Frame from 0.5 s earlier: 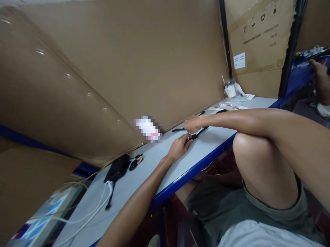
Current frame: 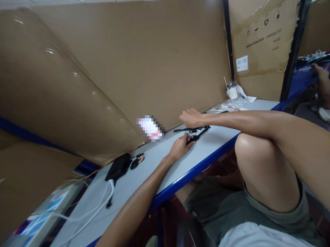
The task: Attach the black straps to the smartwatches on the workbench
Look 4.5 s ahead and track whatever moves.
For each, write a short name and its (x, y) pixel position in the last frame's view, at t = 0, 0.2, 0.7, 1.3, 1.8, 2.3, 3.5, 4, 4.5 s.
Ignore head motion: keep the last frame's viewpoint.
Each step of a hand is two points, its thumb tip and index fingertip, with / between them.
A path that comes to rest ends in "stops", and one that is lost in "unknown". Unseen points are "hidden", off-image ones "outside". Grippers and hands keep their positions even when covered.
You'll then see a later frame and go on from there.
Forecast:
left hand: (193, 142)/(192, 139) (193, 142)/(190, 142) (194, 142)/(191, 137) (193, 142)/(193, 135) (192, 141)/(192, 132) (192, 140)/(192, 140) (190, 136)/(193, 138) stops

